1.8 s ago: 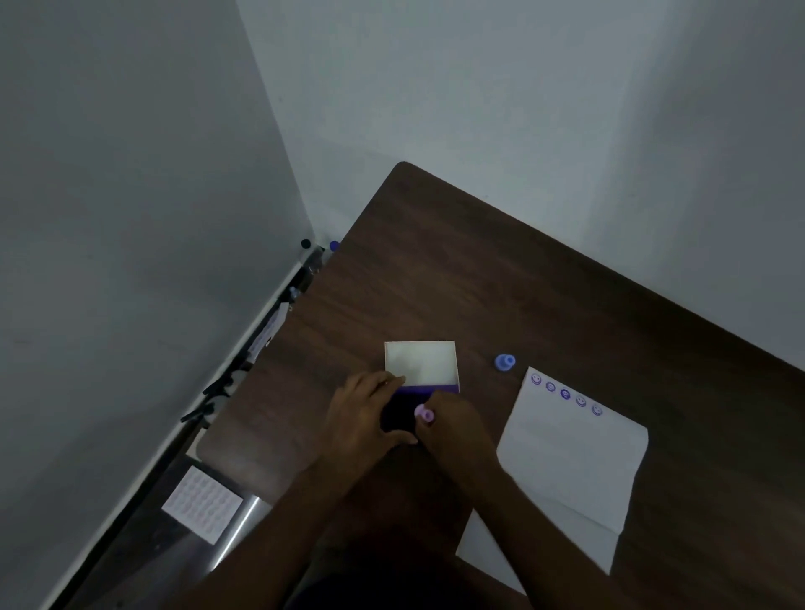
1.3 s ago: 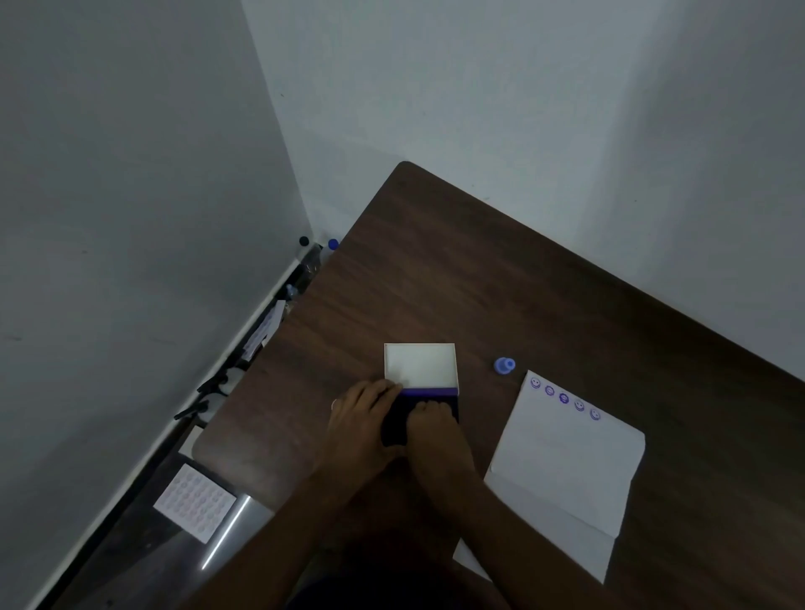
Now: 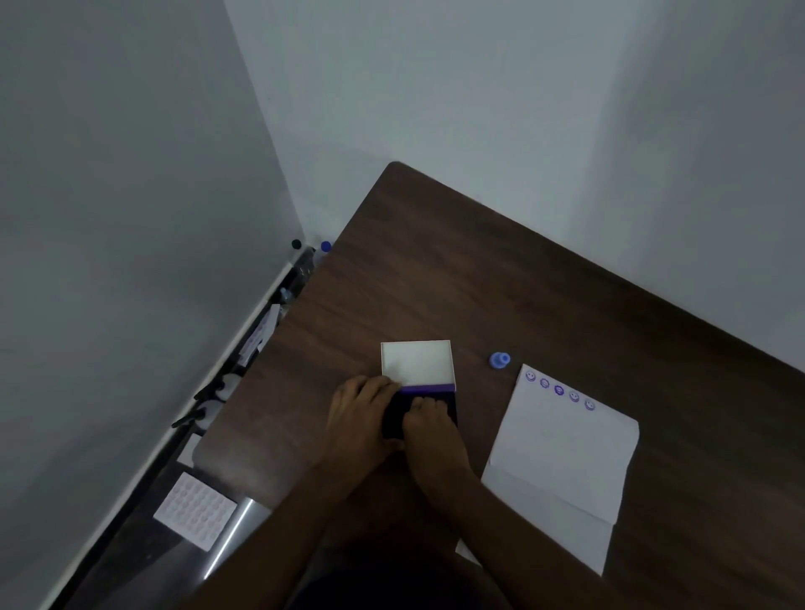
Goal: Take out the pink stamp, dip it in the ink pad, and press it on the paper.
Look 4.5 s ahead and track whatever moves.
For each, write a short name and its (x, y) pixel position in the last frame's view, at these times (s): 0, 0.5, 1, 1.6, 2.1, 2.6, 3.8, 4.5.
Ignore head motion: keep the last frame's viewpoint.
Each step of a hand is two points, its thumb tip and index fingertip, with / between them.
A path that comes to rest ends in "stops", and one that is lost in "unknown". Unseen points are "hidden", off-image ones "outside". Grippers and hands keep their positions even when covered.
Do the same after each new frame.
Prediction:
pink stamp: hidden (470, 410) (587, 458) (642, 475) (654, 473) (631, 432) (601, 415) hidden
left hand: (408, 435)/(398, 379) (467, 437)/(442, 382) (605, 499)/(580, 432) (663, 519)/(643, 443) (673, 497)/(647, 453) (592, 420)/(603, 395) (591, 411)/(581, 389) (574, 418)/(576, 396)
right hand: (406, 436)/(405, 413) (479, 413)/(459, 408) (587, 472)/(551, 434) (619, 477)/(609, 451) (665, 482)/(638, 465) (627, 424)/(636, 441) (597, 408)/(604, 416) (585, 413)/(591, 406)

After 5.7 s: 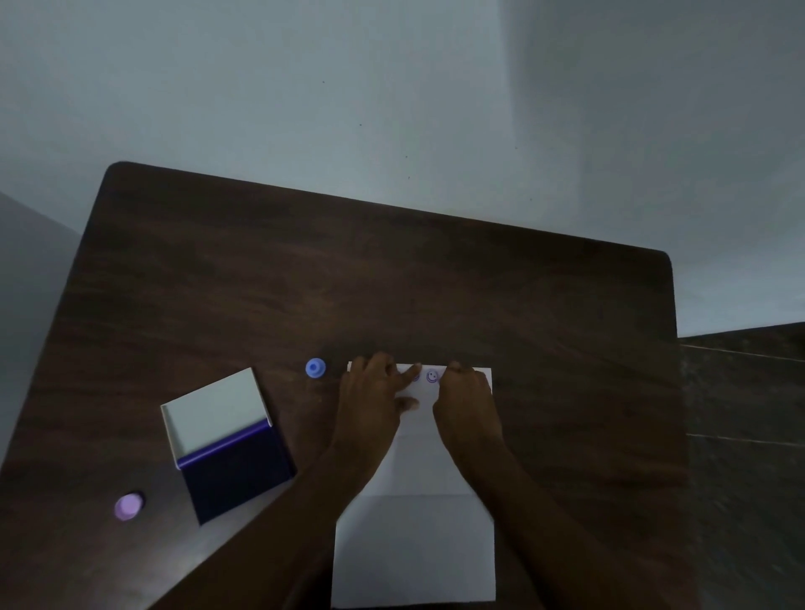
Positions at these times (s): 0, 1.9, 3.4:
pink stamp: hidden (383, 452) (180, 505)
pink stamp cap: (128, 506) (128, 506) (88, 515)
left hand: (413, 396)/(416, 357) (344, 450)/(354, 442) (86, 538)/(66, 513)
right hand: (436, 390)/(443, 377) (382, 454)/(378, 456) (169, 524)/(165, 504)

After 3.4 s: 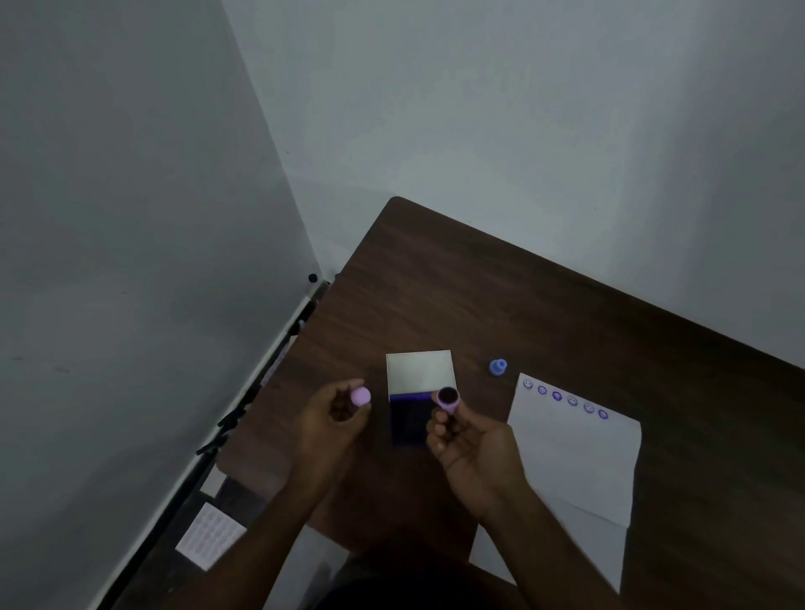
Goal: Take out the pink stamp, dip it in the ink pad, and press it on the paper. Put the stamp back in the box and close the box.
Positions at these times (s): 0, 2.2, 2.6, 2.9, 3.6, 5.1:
pink stamp: (448, 400) (480, 356) (480, 352) (480, 355) hidden (482, 357)
pink stamp cap: (361, 396) (469, 361) hidden hidden hidden hidden
ink pad box with white lid: (421, 396) (421, 396) (421, 396) (421, 396) (423, 395) (427, 415)
left hand: (371, 405)/(362, 386) (456, 371)/(454, 350) (405, 362)/(406, 355) (388, 369)/(396, 359) (382, 364)/(395, 354) (374, 412)/(383, 402)
right hand: (448, 405)/(430, 400) (474, 357)/(477, 360) (477, 349)/(481, 356) (476, 352)/(481, 354) (454, 363)/(451, 357) (468, 407)/(461, 409)

